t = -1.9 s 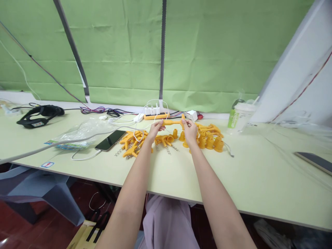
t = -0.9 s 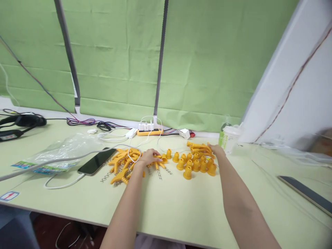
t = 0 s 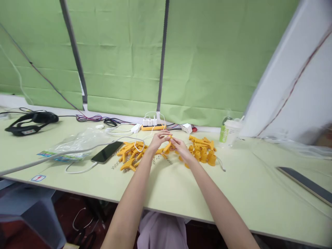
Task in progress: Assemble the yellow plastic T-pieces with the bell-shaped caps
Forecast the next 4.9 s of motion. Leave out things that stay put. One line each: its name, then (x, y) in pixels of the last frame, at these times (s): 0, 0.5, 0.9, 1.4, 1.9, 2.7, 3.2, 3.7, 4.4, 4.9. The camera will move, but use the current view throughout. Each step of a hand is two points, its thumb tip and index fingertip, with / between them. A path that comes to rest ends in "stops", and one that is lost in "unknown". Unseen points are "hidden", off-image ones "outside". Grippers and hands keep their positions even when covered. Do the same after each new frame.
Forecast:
yellow T-shaped corkscrew: (168, 144) (179, 143) (182, 142) (188, 141) (191, 139) (185, 139) stops
yellow bell-shaped cap: (166, 151) (166, 151) (166, 151) (168, 147) (167, 139) (169, 139) (167, 137) stops
left hand: (171, 137)/(171, 135) (143, 164)/(146, 158) (167, 154)/(166, 148) (170, 149)/(167, 145) (165, 139)/(163, 138) (167, 139)/(167, 137) (163, 138)/(162, 134) stops
right hand: (170, 140)/(167, 138) (180, 138)/(178, 138) (184, 136)/(182, 136) (188, 135)/(186, 136) (192, 135)/(190, 135) (187, 137)/(190, 133) (185, 139)/(182, 135) (183, 139)/(184, 135) (183, 140)/(183, 139) (186, 139)/(184, 135)

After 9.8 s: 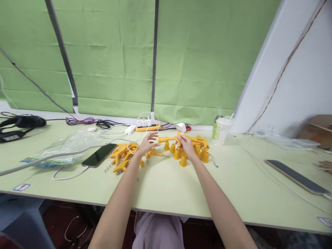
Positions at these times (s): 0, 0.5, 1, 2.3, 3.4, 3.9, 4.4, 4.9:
yellow T-shaped corkscrew: (177, 138) (200, 137) (203, 141) hidden hidden hidden hidden hidden
yellow bell-shaped cap: (163, 139) (188, 136) (188, 138) hidden hidden hidden hidden hidden
yellow T-shaped corkscrew: hidden hidden (149, 151) (172, 137) (188, 136) (180, 138) (176, 137) (177, 135)
yellow bell-shaped cap: hidden hidden hidden hidden (165, 142) (166, 145) (160, 139) (161, 136)
left hand: (160, 143)/(157, 134) (152, 151)/(152, 147) (151, 153)/(151, 151) (166, 141)/(167, 135) (166, 144)/(166, 141) (169, 147)/(168, 143) (162, 141)/(158, 137) (157, 135)/(159, 134)
right hand: (178, 135)/(177, 141) (202, 133)/(200, 137) (207, 138)/(211, 141) (172, 137)/(171, 140) (190, 133)/(187, 135) (181, 135)/(178, 135) (178, 136)/(177, 135) (177, 137)/(177, 135)

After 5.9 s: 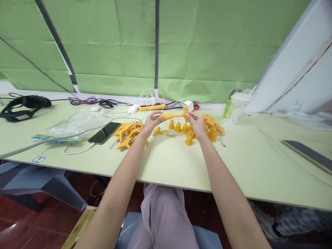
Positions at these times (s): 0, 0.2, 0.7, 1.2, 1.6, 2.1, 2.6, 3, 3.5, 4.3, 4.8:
left hand: (164, 116)/(162, 114) (165, 119)/(163, 114) (165, 120)/(163, 113) (166, 117)/(166, 113) (164, 118)/(163, 110) (166, 118)/(167, 113) (168, 119)/(168, 115) (169, 125)/(168, 119) (169, 123)/(168, 117) (164, 113)/(164, 120) (161, 112)/(165, 120)

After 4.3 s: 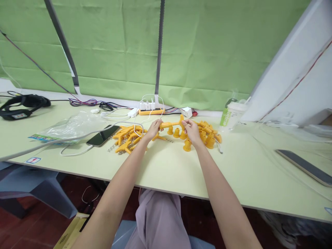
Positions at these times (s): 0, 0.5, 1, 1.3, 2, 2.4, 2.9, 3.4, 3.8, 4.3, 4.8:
left hand: (163, 119)/(163, 125) (161, 117)/(165, 126) (169, 125)/(166, 126) (170, 126)/(165, 126) (169, 126)/(167, 124) (169, 127)/(166, 124) (169, 127)/(167, 126) (167, 125)/(165, 123) stops

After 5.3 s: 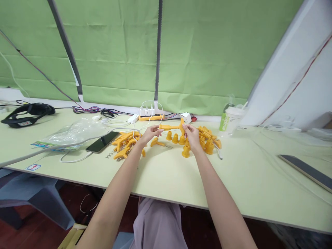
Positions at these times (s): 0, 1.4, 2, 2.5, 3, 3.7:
yellow T-shaped corkscrew: (181, 127) (205, 117) (200, 128) (200, 128) hidden hidden
yellow bell-shaped cap: (165, 127) (191, 115) (189, 126) (189, 126) hidden hidden
yellow T-shaped corkscrew: (156, 142) (156, 142) (156, 142) (154, 141) (177, 120) (198, 122)
left hand: (164, 130)/(162, 131) (156, 133)/(155, 132) (141, 134)/(140, 132) (138, 131)/(138, 129) (144, 130)/(146, 129) (180, 142)/(181, 139)
right hand: (183, 124)/(183, 129) (206, 116)/(209, 123) (205, 122)/(202, 122) (159, 144)/(155, 137) (175, 123)/(177, 116) (199, 121)/(202, 120)

